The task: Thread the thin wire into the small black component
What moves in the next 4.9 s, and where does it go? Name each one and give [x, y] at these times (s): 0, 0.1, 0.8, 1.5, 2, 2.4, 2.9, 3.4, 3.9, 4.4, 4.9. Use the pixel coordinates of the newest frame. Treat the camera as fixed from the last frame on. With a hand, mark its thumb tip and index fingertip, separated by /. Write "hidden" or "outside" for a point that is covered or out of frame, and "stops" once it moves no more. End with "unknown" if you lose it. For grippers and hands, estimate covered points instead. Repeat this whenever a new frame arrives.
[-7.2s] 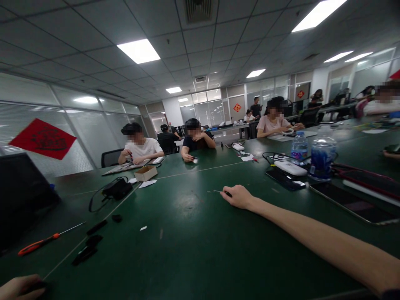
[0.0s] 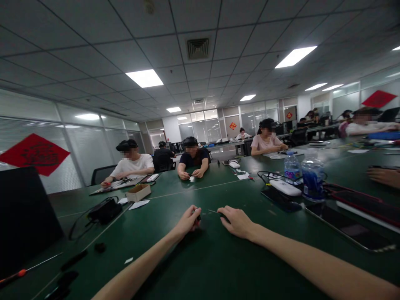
small dark-handled screwdriver with thin metal shaft: [220, 214] [219, 214] [212, 215] [211, 217] [211, 221] [211, 219] [210, 219] [212, 218] [213, 220] [215, 209] [211, 220]
left hand: [200, 209]/[199, 215] [200, 210]/[199, 215] [197, 210]/[199, 212] [195, 209]/[200, 211] [195, 211]/[199, 212] [198, 215]/[200, 215] [198, 214]/[199, 216] [198, 214]/[200, 215] [197, 213]/[200, 215] [202, 220]/[203, 221] [196, 211]/[200, 214]
right hand: [224, 219]/[218, 212] [223, 219]/[217, 212] [212, 218]/[214, 218] [210, 220]/[213, 218] [210, 223]/[214, 222] [211, 221]/[215, 222] [210, 221]/[213, 221] [212, 220]/[213, 221] [212, 222]/[213, 222] [215, 212]/[216, 213] [211, 224]/[212, 223]

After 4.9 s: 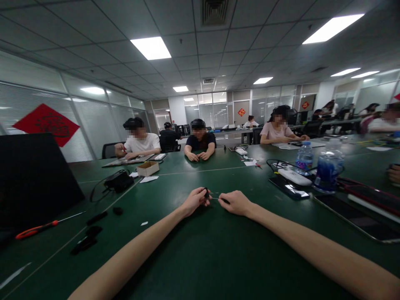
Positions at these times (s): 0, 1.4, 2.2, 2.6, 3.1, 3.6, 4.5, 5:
small dark-handled screwdriver with thin metal shaft: [221, 198] [220, 196] [229, 188] [220, 197] [221, 199] [220, 198] [222, 195] [221, 198]
right hand: [221, 201]/[221, 201] [221, 201]/[223, 201] [227, 189]/[226, 192] [221, 199]/[221, 200] [221, 200]/[221, 200] [221, 201]/[222, 201] [222, 197]/[222, 198] [221, 201]/[221, 201]

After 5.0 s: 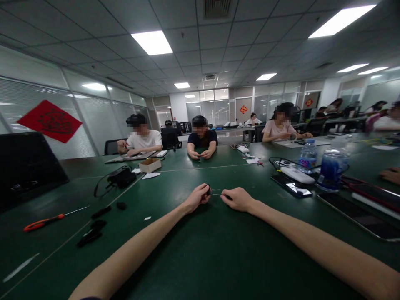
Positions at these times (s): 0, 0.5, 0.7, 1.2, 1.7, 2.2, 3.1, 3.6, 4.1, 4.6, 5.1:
left hand: [209, 186]/[211, 192] [211, 188]/[211, 192] [212, 188]/[212, 192] [210, 186]/[210, 191] [210, 187]/[211, 192] [211, 187]/[211, 191] [214, 194]/[210, 187] [211, 188]/[212, 189] [211, 188]/[213, 192] [209, 191]/[213, 190] [209, 191]/[214, 191]

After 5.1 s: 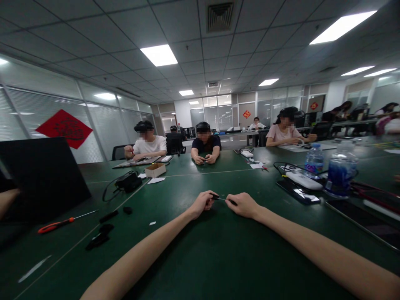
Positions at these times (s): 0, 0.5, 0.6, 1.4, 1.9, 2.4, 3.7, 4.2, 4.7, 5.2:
small black component: [215, 197] [214, 197] [214, 197] [208, 199] [208, 200] [207, 202] [215, 196] stops

